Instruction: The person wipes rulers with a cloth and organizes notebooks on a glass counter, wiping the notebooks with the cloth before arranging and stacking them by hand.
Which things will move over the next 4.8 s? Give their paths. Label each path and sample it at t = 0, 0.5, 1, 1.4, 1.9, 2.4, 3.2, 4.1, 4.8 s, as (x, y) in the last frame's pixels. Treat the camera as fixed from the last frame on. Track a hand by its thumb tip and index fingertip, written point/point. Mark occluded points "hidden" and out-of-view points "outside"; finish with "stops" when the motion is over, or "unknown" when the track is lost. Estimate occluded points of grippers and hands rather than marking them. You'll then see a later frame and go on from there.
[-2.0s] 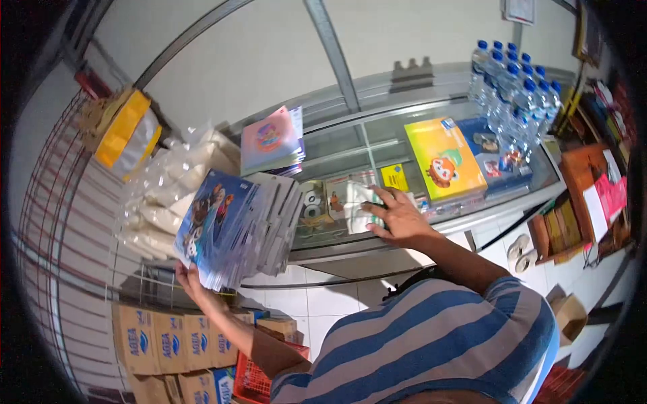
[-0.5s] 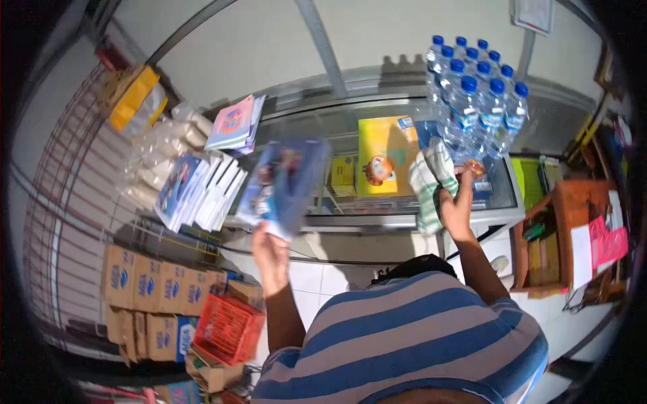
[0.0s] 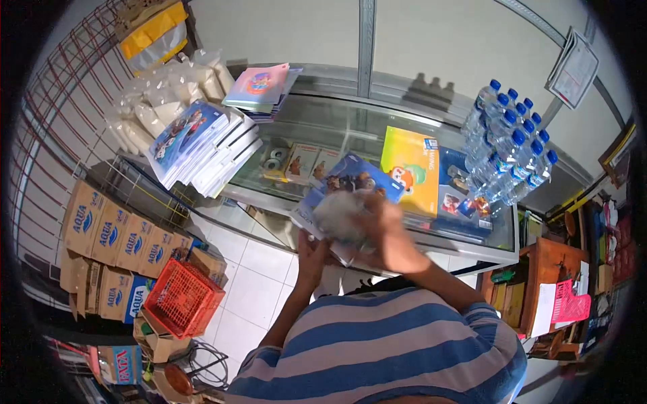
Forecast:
white and green checked cloth: (342, 215) (351, 169) (380, 194) (364, 210) (374, 218) (456, 163) (337, 209) (429, 172) (429, 172)
blue Frozen notebook pack: (349, 202) (340, 214) (351, 202) (375, 177) (352, 199) (381, 278) (286, 275) (276, 201) (342, 157)
left hand: (326, 238)/(320, 228) (328, 245)/(317, 230) (347, 235)/(344, 212) (358, 220)/(354, 220) (321, 240)/(318, 235) (288, 312)/(290, 265) (232, 293)/(229, 288) (245, 229)/(248, 212) (318, 169)/(326, 152)
right hand: (352, 244)/(347, 210) (354, 164)/(351, 154) (375, 218)/(379, 204) (360, 236)/(359, 217) (364, 239)/(367, 213) (443, 230)/(452, 185) (338, 207)/(330, 198) (287, 250)/(293, 230) (294, 245)/(295, 239)

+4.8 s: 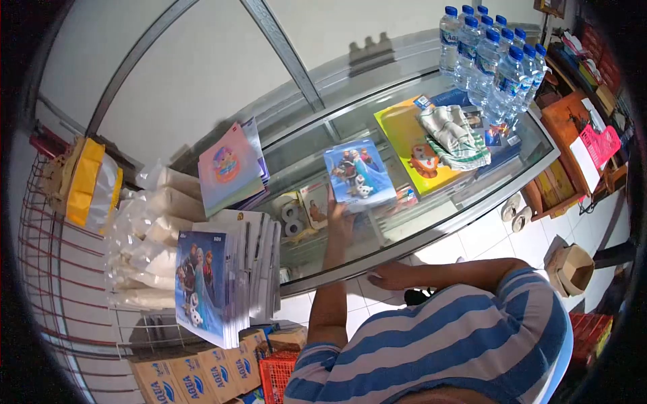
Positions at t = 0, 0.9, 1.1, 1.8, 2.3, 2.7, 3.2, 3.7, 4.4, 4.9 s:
blue Frozen notebook pack: (359, 176) (370, 169) (372, 167) (370, 166) (370, 166) (370, 166) (370, 166) (370, 166) (370, 166) hidden
blue Frozen notebook pack: (204, 285) (204, 285) (204, 285) (204, 285) (204, 285) (223, 291) (368, 342) (360, 302) (345, 195) (364, 166)
left hand: (348, 206)/(339, 182) (372, 208)/(344, 182) (374, 206)/(345, 180) (371, 256)/(358, 239) (180, 329)/(188, 317) (217, 339)/(227, 334) (368, 365)/(351, 357) (346, 326)/(334, 310) (331, 219)/(321, 204) (357, 188)/(341, 173)
right hand: (377, 286)/(371, 279) (383, 207)/(385, 184) (383, 210)/(385, 183) (403, 235)/(396, 218) (279, 348)/(248, 314) (276, 327)/(267, 304) (428, 350)/(406, 338) (392, 316)/(385, 310) (360, 236)/(383, 218) (365, 213)/(382, 191)

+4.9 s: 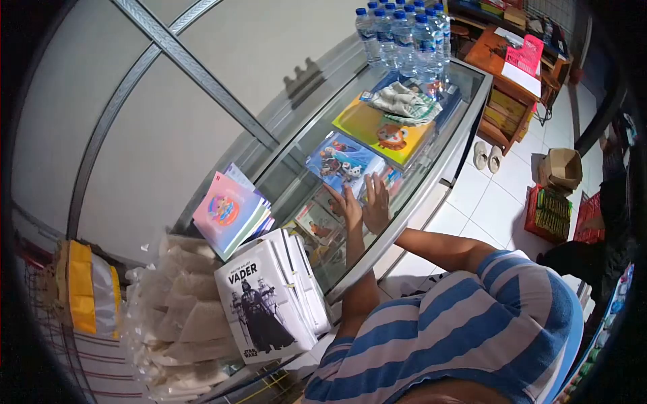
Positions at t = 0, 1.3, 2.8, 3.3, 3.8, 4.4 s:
white and green checked cloth: (404, 103) (414, 101) (469, 71) stops
white Darth Vader notebook pack: (261, 304) (261, 304) (268, 305) (334, 311) (420, 289) (345, 251)
left hand: (346, 187)/(326, 183) (378, 225)/(358, 217) (269, 355)/(266, 351) (350, 353)/(320, 351) (438, 312)/(418, 305) (346, 283)/(341, 276)
right hand: (363, 205)/(369, 178) (389, 128)/(385, 112) (317, 310)/(303, 286) (405, 311)/(370, 296) (461, 273)/(434, 270) (384, 260)/(373, 250)

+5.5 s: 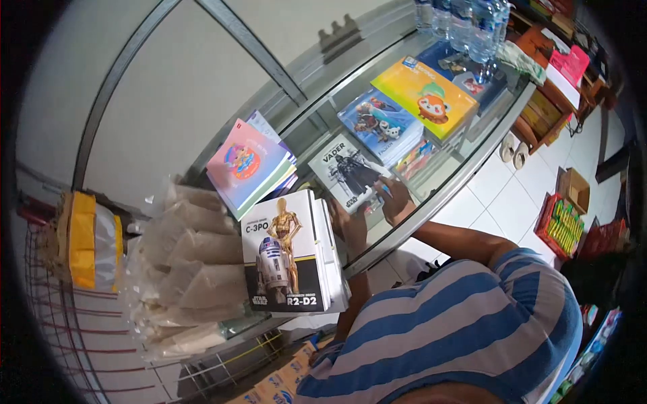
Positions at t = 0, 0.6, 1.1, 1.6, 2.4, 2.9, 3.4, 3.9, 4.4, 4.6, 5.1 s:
white Darth Vader notebook pack: (350, 174) (346, 167) (343, 166) (334, 156) (334, 156) (334, 156) (334, 156) (334, 156) (334, 156) (334, 156) hidden
C-3PO and R2-D2 notebook pack: (283, 255) (283, 255) (283, 255) (283, 255) (284, 256) (317, 258) (440, 292) (416, 259) (351, 188) (351, 183) (335, 161)
left hand: (364, 207)/(335, 196) (362, 196)/(330, 186) (362, 197)/(332, 191) (358, 203)/(331, 199) (257, 313)/(261, 305) (331, 296)/(313, 296) (449, 325)/(437, 317) (412, 282)/(404, 279) (342, 213)/(333, 207) (341, 206)/(328, 204) (330, 189)/(321, 182)
right hand: (380, 197)/(378, 181) (372, 209)/(372, 178) (370, 207)/(375, 175) (369, 197)/(375, 174) (325, 267)/(314, 244) (362, 248)/(342, 227) (486, 280)/(472, 257) (447, 255)/(433, 237) (388, 192)/(382, 177) (380, 189)/(379, 174) (365, 172)/(359, 158)

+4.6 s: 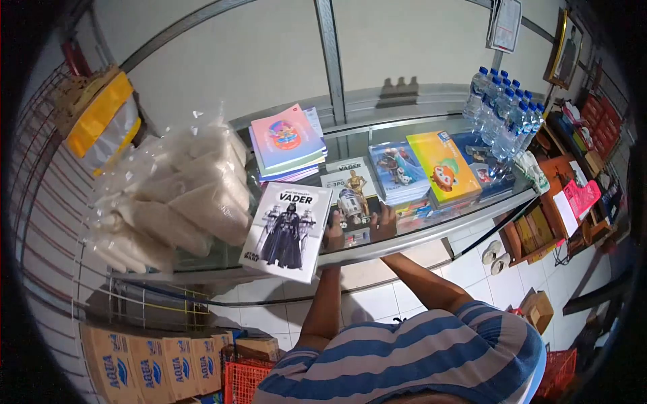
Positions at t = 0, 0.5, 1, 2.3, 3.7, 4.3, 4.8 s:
C-3PO and R2-D2 notebook pack: (353, 203) (351, 177) (352, 178) (354, 175) (354, 175) (354, 175) hidden
white Darth Vader notebook pack: (287, 229) (287, 229) (287, 229) (287, 231) (371, 273) (359, 204) (355, 177)
left hand: (333, 221)/(323, 213) (336, 197)/(330, 189) (335, 196)/(325, 191) (251, 267)/(242, 262) (358, 295)/(353, 289) (353, 229)/(338, 209) (354, 205)/(334, 186)
right hand: (374, 216)/(379, 204) (370, 197)/(371, 184) (368, 196)/(371, 182) (335, 277)/(334, 275) (402, 291)/(396, 276) (387, 230)/(393, 214) (378, 200)/(384, 185)

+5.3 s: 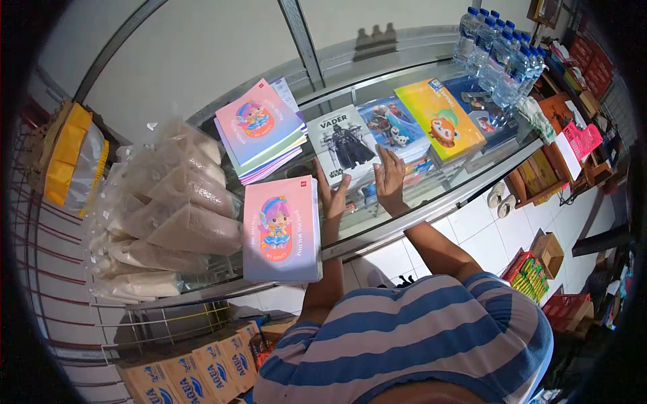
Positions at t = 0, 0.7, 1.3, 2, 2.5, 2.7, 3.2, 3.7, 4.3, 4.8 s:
pink cartoon girl notebook pack: (281, 228) (281, 228) (281, 228) (301, 240) (400, 262) (445, 268) (476, 237) (451, 175) (416, 143) (395, 128)
left hand: (347, 179)/(319, 160) (345, 176)/(318, 159) (282, 303)/(289, 303) (277, 274)/(275, 284) (394, 301)/(388, 297) (445, 305)/(434, 298) (477, 266)/(466, 262) (449, 204)/(442, 205) (426, 176)/(415, 171) (404, 162)/(394, 162)
right hand: (376, 166)/(379, 148) (375, 168)/(380, 148) (363, 297)/(353, 283) (352, 274)/(351, 279) (458, 289)/(454, 290) (494, 287)/(486, 289) (508, 262)/(503, 263) (486, 205)/(480, 207) (457, 163)/(452, 150) (436, 146)/(432, 132)

